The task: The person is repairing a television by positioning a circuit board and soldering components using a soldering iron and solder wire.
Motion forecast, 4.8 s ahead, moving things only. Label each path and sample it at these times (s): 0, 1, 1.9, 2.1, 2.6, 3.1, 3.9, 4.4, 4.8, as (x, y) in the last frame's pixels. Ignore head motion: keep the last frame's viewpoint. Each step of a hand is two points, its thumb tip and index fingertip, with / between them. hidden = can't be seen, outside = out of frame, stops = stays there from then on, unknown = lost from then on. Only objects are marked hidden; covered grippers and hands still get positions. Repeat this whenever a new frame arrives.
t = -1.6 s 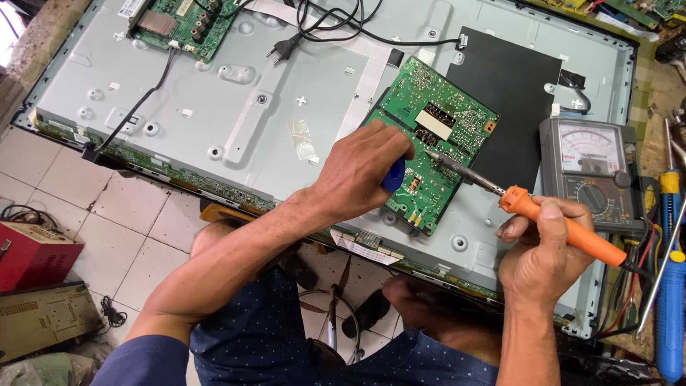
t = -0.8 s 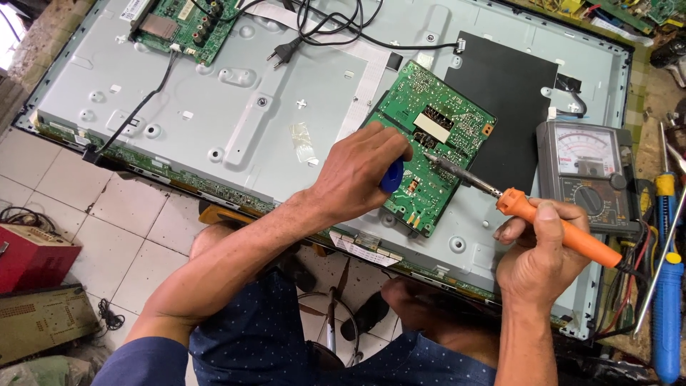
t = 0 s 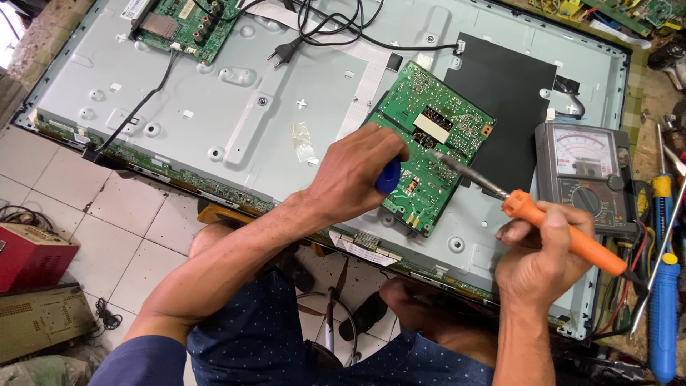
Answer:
orange-handled soldering iron: (521, 206) (505, 214) (504, 215) (503, 213) (503, 213) (503, 214) (515, 205) (462, 149) (457, 154)
blue solder wire spool: (388, 177) (376, 186) (383, 184) (384, 183) (384, 183) (359, 167) (337, 165) (336, 186) (328, 186)
green power supply circuit board: (428, 148) (428, 148) (428, 148) (428, 148) (428, 148) (428, 148) (428, 148) (414, 144) (400, 149)
left hand: (387, 163)/(399, 159) (380, 180)/(388, 166) (383, 171)/(395, 165) (383, 171)/(395, 165) (384, 172)/(396, 164) (369, 155)/(373, 146) (359, 159)/(351, 146) (353, 178)/(346, 164) (350, 182)/(341, 164)
right hand: (553, 211)/(548, 214) (531, 225)/(531, 223) (530, 225)/(528, 224) (530, 226)/(529, 225) (529, 225)/(530, 223) (529, 224)/(530, 223) (533, 225)/(538, 210) (412, 194)/(446, 160) (410, 202)/(443, 166)

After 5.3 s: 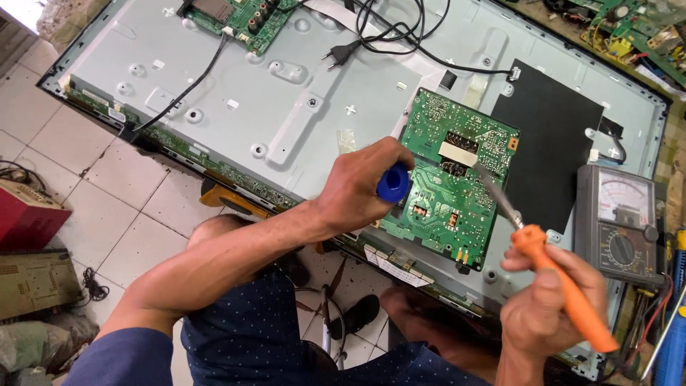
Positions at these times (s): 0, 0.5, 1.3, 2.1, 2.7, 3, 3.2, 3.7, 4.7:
orange-handled soldering iron: (530, 240) (518, 242) stops
right hand: (547, 268)/(550, 254) (543, 259)/(542, 255) (539, 255)/(537, 248) (539, 253)/(538, 247) (545, 252)/(540, 247) (544, 251)/(540, 246) (546, 250)/(541, 246) (545, 250)/(539, 245) (547, 251)/(545, 246)

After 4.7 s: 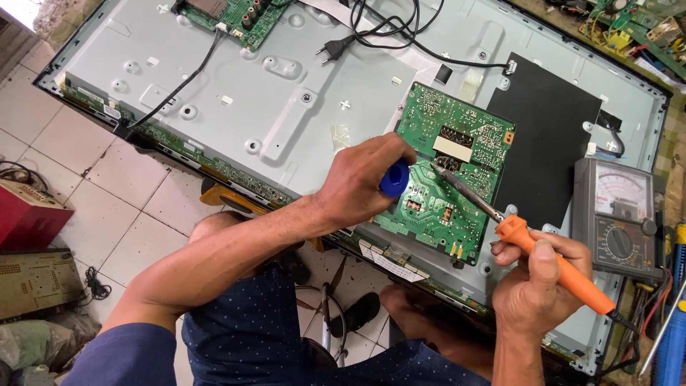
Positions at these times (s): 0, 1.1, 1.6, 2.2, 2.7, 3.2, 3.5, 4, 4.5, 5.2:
orange-handled soldering iron: (513, 231) (513, 230) (512, 230) (527, 239) (518, 239) (514, 241) (510, 240) (509, 240) (509, 242) (518, 236)
right hand: (540, 244)/(538, 239) (540, 242)/(535, 238) (540, 242)/(536, 238) (558, 255)/(556, 249) (548, 254)/(544, 249) (543, 256)/(538, 251) (539, 254)/(536, 251) (535, 256)/(533, 252) (530, 257)/(534, 254) (545, 255)/(544, 249)

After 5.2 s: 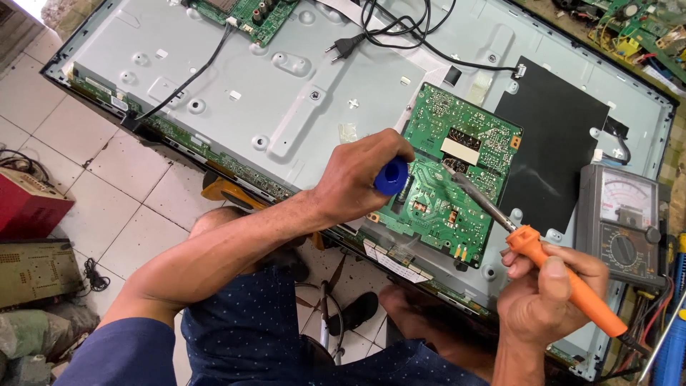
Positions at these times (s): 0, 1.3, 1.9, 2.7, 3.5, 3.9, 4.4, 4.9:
orange-handled soldering iron: (524, 240) (517, 227) (490, 233) (538, 251) (505, 238) (501, 236) (488, 240) (477, 244)
blue solder wire spool: (391, 176) (381, 225) (386, 241) (370, 176) (382, 179) stops
left hand: (405, 167)/(407, 159) (411, 224)/(410, 215) (399, 268)/(415, 238) (380, 192)/(390, 164) (388, 190)/(397, 171) stops
right hand: (552, 260)/(550, 254) (491, 268)/(519, 249) (463, 260)/(485, 258) (563, 273)/(562, 263) (523, 253)/(523, 247) (515, 251)/(518, 244) (498, 257)/(501, 253) (478, 266)/(483, 259)

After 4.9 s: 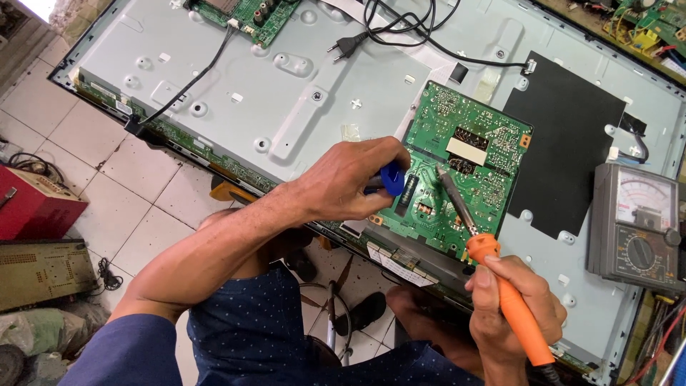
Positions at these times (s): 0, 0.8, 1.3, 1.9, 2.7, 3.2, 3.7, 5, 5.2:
orange-handled soldering iron: (483, 248) (516, 256) (540, 260) (505, 250) (498, 248) stops
blue solder wire spool: (387, 179) (379, 178) (371, 176) (366, 177) (366, 179) (366, 179) (367, 179) (368, 181) (370, 184)
left hand: (389, 191)/(401, 173) (386, 190)/(395, 171) (383, 193)/(390, 167) (375, 194)/(389, 172) (374, 195)/(388, 172) (375, 195)/(387, 174) stops
right hand: (484, 270)/(490, 263) (527, 280)/(534, 274) (562, 283)/(567, 273) (527, 270)/(527, 264) (515, 267)/(518, 262) (512, 267)/(516, 264) (510, 269)/(515, 262) stops

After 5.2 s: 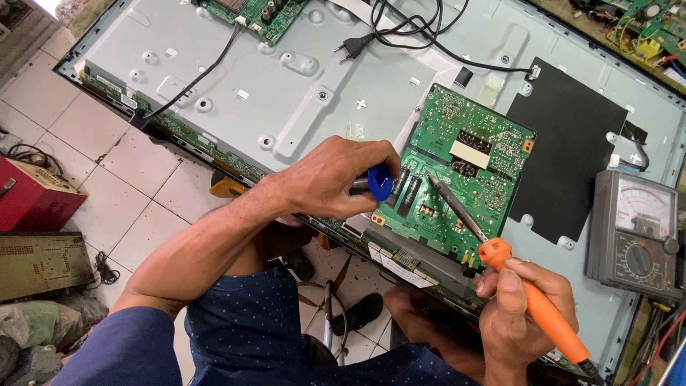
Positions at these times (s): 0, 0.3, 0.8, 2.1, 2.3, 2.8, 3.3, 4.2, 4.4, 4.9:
orange-handled soldering iron: (495, 253) (494, 253) (495, 253) (491, 254) (500, 260) (509, 261) (492, 254) (521, 256) (532, 226) (537, 209)
blue solder wire spool: (374, 183) (375, 184) (377, 184) (378, 187) (379, 183) (375, 182) (375, 183) (375, 181) (374, 176) (372, 143)
left hand: (378, 197)/(394, 178) (381, 198)/(395, 180) (380, 198)/(394, 177) (376, 200)/(395, 184) (379, 197)/(394, 178) (379, 195)/(392, 176) (377, 197)/(391, 178) (378, 197)/(393, 176) (382, 193)/(394, 171) (390, 158)/(389, 140)
right hand: (509, 273)/(513, 267) (508, 273)/(513, 267) (510, 274)/(515, 269) (502, 276)/(508, 270) (512, 290)/(521, 277) (522, 288)/(530, 279) (504, 278)/(509, 271) (526, 291)/(541, 275) (496, 250)/(515, 240) (474, 227)/(514, 216)

